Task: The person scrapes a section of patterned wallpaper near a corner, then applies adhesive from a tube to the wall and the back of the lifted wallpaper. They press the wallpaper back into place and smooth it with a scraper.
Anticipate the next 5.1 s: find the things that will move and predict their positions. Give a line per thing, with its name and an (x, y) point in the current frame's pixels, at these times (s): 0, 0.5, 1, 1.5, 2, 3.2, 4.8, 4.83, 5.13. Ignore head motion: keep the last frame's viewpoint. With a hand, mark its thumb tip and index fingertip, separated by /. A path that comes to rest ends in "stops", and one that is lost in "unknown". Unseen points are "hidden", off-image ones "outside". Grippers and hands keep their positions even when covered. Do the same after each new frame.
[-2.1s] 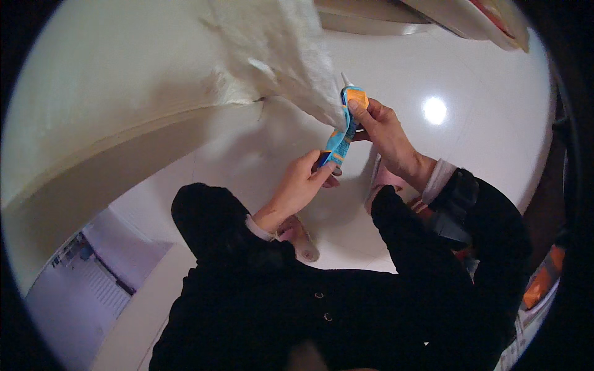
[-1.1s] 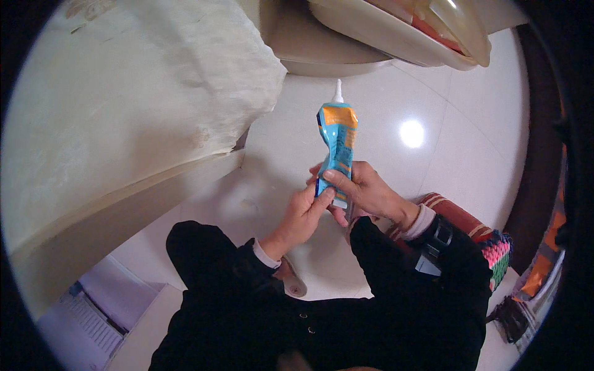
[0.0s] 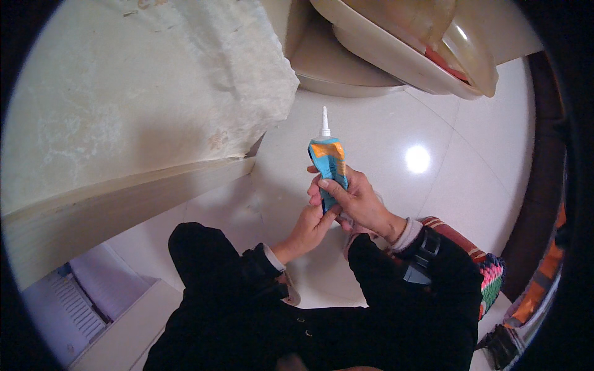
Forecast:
blue and orange adhesive tube: (330, 169) (345, 138) (313, 63) (317, 106) (317, 172) (272, 200) (233, 227) stops
cream patterned wallpaper flap: (255, 82) (255, 82) (249, 74) (253, 69) (192, 120) (190, 145) (221, 151) stops
left hand: (337, 209)/(341, 202) (303, 141)/(297, 136) (278, 130)/(271, 119) (296, 127)/(271, 108) (219, 173)/(216, 164) (223, 218)/(209, 205) (205, 224)/(207, 207) (202, 224)/(205, 208) (213, 230)/(209, 212)
right hand: (324, 182)/(313, 174) (343, 149)/(343, 145) (303, 71)/(302, 62) (304, 109)/(300, 107) (302, 174)/(309, 155) (256, 190)/(259, 194) (230, 228)/(228, 220) stops

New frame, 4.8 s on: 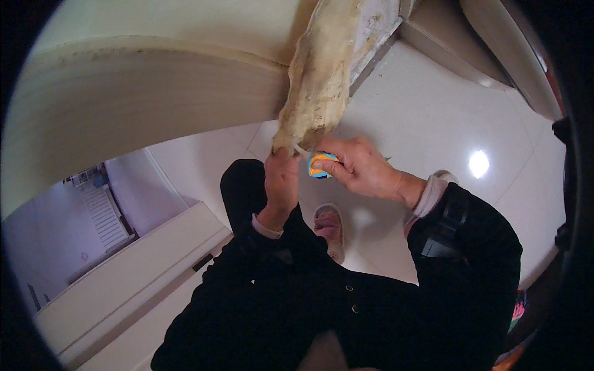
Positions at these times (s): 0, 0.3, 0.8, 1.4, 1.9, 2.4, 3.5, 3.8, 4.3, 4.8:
blue and orange adhesive tube: (322, 165) (323, 164) (321, 163) (337, 144) (347, 128) (377, 127) (354, 129) (349, 145) stops
cream patterned wallpaper flap: (317, 79) (319, 79) (315, 82) (314, 81) (318, 77) (294, 74) (280, 64) (277, 64) (283, 69) (284, 70)
left hand: (277, 154)/(285, 136) (289, 164)/(289, 141) (288, 159)/(286, 137) (274, 154)/(278, 123) (321, 148)/(316, 131) (288, 135)/(269, 118) (282, 134)/(273, 115) (282, 133)/(274, 114) (290, 135)/(280, 115) (292, 137)/(282, 115)
right hand: (320, 166)/(318, 156) (322, 165)/(319, 155) (323, 167)/(319, 154) (338, 143)/(336, 132) (339, 122)/(335, 124) (368, 106)/(364, 118) (351, 104)/(345, 114) (351, 117)/(343, 127) (353, 118)/(341, 124) (359, 115)/(348, 122)

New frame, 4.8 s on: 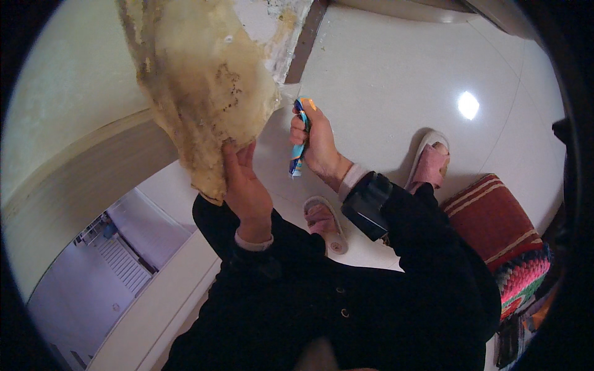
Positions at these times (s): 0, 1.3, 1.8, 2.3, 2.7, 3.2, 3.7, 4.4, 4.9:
blue and orange adhesive tube: (301, 133) (275, 156) (290, 115) (278, 92) (297, 101) (294, 125) (288, 121) (297, 76) (311, 6)
cream patterned wallpaper flap: (206, 88) (215, 85) (212, 86) (230, 88) (230, 83) (226, 85) (214, 75) (205, 71) (216, 72)
right hand: (305, 100)/(296, 111) (263, 142)/(261, 148) (276, 89)/(274, 103) (259, 59)/(262, 82) (284, 69)/(284, 87) (277, 99)/(279, 116) (278, 92)/(275, 110) (297, 40)/(292, 57) outside

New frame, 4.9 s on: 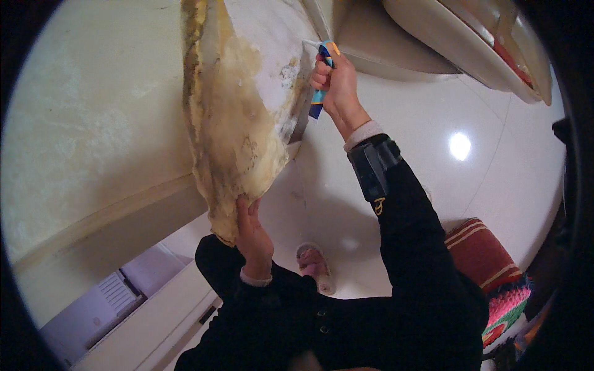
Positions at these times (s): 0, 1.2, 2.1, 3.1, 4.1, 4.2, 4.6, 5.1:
blue and orange adhesive tube: (322, 74) (437, 127) hidden (449, 151) stops
cream patterned wallpaper flap: (234, 130) (274, 98) (286, 75) outside outside outside outside outside
left hand: (239, 203)/(228, 186) (295, 201)/(275, 178) (329, 187)/(310, 161) (336, 168)/(296, 105) (351, 112)/(285, 25) (358, 85)/(288, 0) (350, 61)/outside (354, 51)/outside
right hand: (329, 45)/(320, 57) (438, 136)/(438, 125) (318, 65)/(305, 37) unknown

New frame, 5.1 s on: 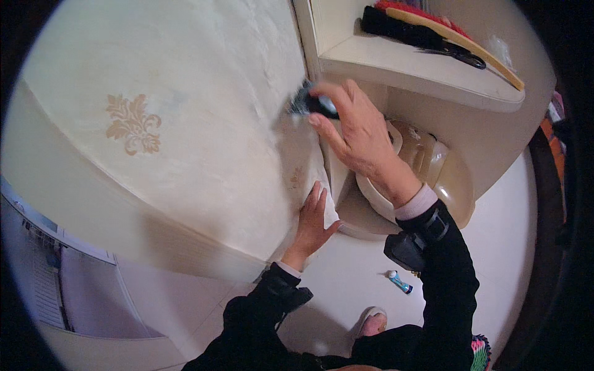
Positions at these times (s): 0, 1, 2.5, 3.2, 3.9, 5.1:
cream patterned wallpaper flap: (306, 162) (302, 160) (323, 169) stops
black scraper: (311, 103) (319, 125) (262, 102) (228, 78) (231, 38) outside
left hand: (340, 223)/(325, 189) (341, 218)/(326, 185) (281, 160)/(270, 110) (308, 155)/(290, 122) (314, 149)/(305, 117) (313, 154)/(310, 132)
right hand: (318, 119)/(315, 95) (326, 140)/(313, 118) (272, 122)/(278, 105) (240, 110)/(235, 90) (248, 77)/(246, 41) outside

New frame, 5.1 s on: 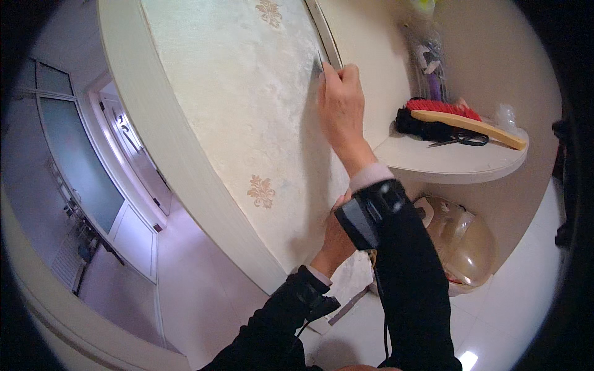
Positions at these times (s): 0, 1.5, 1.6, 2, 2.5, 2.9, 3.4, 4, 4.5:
black scraper: (320, 65) (344, 195) (349, 193) (354, 195) (327, 200) (332, 188) (351, 180) (354, 208) (347, 217)
left hand: (360, 225)/(359, 209) (361, 263)/(353, 241) (361, 262)/(352, 240) (366, 262)/(357, 239) (366, 261)/(358, 233) (367, 261)/(360, 233) (316, 229)/(311, 189) (341, 216)/(341, 179) (344, 206)/(351, 178)
right hand: (322, 83)/(322, 69) (334, 220)/(336, 203) (339, 214)/(343, 198) (347, 216)/(352, 200) (328, 221)/(331, 203) (326, 214)/(331, 199) (341, 197)/(349, 182) (349, 230)/(357, 214) (344, 236)/(350, 222)

